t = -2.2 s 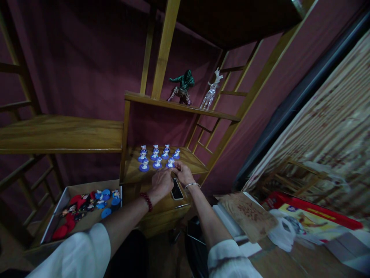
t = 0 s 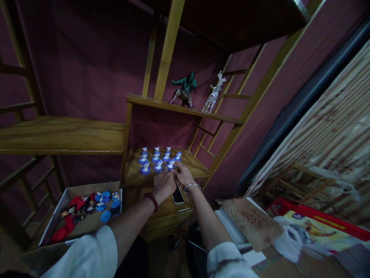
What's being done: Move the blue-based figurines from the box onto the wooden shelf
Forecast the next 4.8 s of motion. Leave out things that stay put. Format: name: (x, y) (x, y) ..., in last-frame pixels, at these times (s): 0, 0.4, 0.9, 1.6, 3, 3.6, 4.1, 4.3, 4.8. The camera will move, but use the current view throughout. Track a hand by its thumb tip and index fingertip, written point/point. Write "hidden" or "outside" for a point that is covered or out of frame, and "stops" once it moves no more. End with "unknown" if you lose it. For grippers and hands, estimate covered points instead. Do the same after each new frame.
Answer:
left hand: (175, 180)/(175, 174) (172, 183)/(175, 178) (169, 191)/(174, 189) (134, 215)/(139, 214) (90, 216)/(95, 213) stops
right hand: (172, 172)/(172, 162) (174, 175)/(174, 165) (176, 182)/(175, 176) (140, 212)/(136, 207) (104, 202)/(102, 195) (101, 198)/(101, 194) (104, 198)/(103, 198) (104, 199)/(103, 199) (102, 205)/(102, 205)

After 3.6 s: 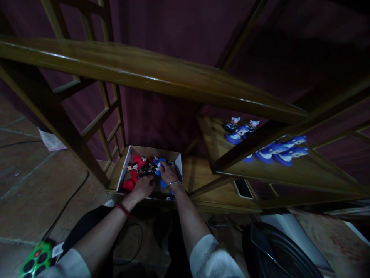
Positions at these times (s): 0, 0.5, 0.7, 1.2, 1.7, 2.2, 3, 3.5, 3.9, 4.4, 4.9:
left hand: (153, 183)/(157, 181) (153, 182)/(156, 180) (152, 182)/(155, 180) (152, 182)/(155, 179) (156, 181)/(159, 175) (156, 181)/(160, 175) (156, 181)/(159, 178) (162, 183)/(166, 178) (158, 185)/(166, 178) (159, 191)/(164, 181) (158, 189)/(162, 182)
right hand: (161, 167)/(159, 162) (164, 168)/(162, 167) (164, 169)/(162, 168) (163, 175)/(162, 174) (162, 183)/(160, 180) (159, 180)/(159, 177) (173, 170)/(173, 165) stops

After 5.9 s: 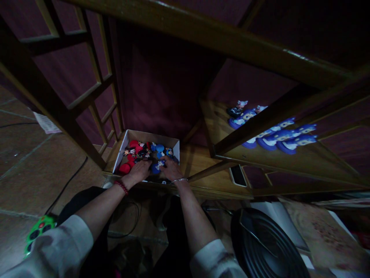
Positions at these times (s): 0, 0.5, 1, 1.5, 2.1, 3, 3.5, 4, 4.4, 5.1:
left hand: (149, 171)/(151, 167) (150, 171)/(153, 165) (155, 170)/(158, 167) (157, 170)/(158, 166) (157, 170)/(158, 165) (157, 169)/(158, 166) (153, 171)/(155, 167) (150, 170)/(153, 166) stops

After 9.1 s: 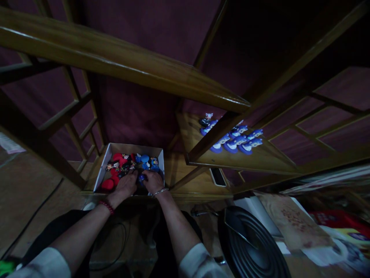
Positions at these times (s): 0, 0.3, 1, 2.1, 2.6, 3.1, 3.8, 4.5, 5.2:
right hand: (145, 180)/(141, 175) (144, 177)/(141, 173) (143, 181)/(140, 171) (152, 173)/(149, 167) (151, 179)/(147, 175) (152, 178)/(148, 175) (152, 180)/(146, 176) (155, 173)/(150, 167) (147, 178)/(146, 171)

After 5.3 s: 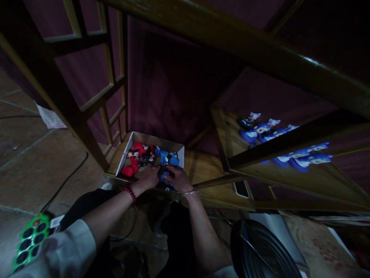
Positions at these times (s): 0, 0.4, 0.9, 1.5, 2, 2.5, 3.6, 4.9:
blue and white figurine on blue base: (164, 176) (165, 175) (166, 172) (167, 173) (167, 174) (169, 183) (272, 274) hidden
left hand: (157, 175)/(161, 171) (157, 175)/(162, 171) (160, 173)/(164, 173) (162, 175)/(163, 174) (163, 173)/(163, 172) (165, 181)/(164, 175) (236, 237)/(224, 220) outside
right hand: (166, 176)/(165, 167) (167, 177)/(163, 172) (167, 174)/(163, 167) (167, 175)/(165, 167) (168, 174)/(167, 166) (169, 178)/(167, 170) (223, 218)/(219, 204) outside/(347, 246)

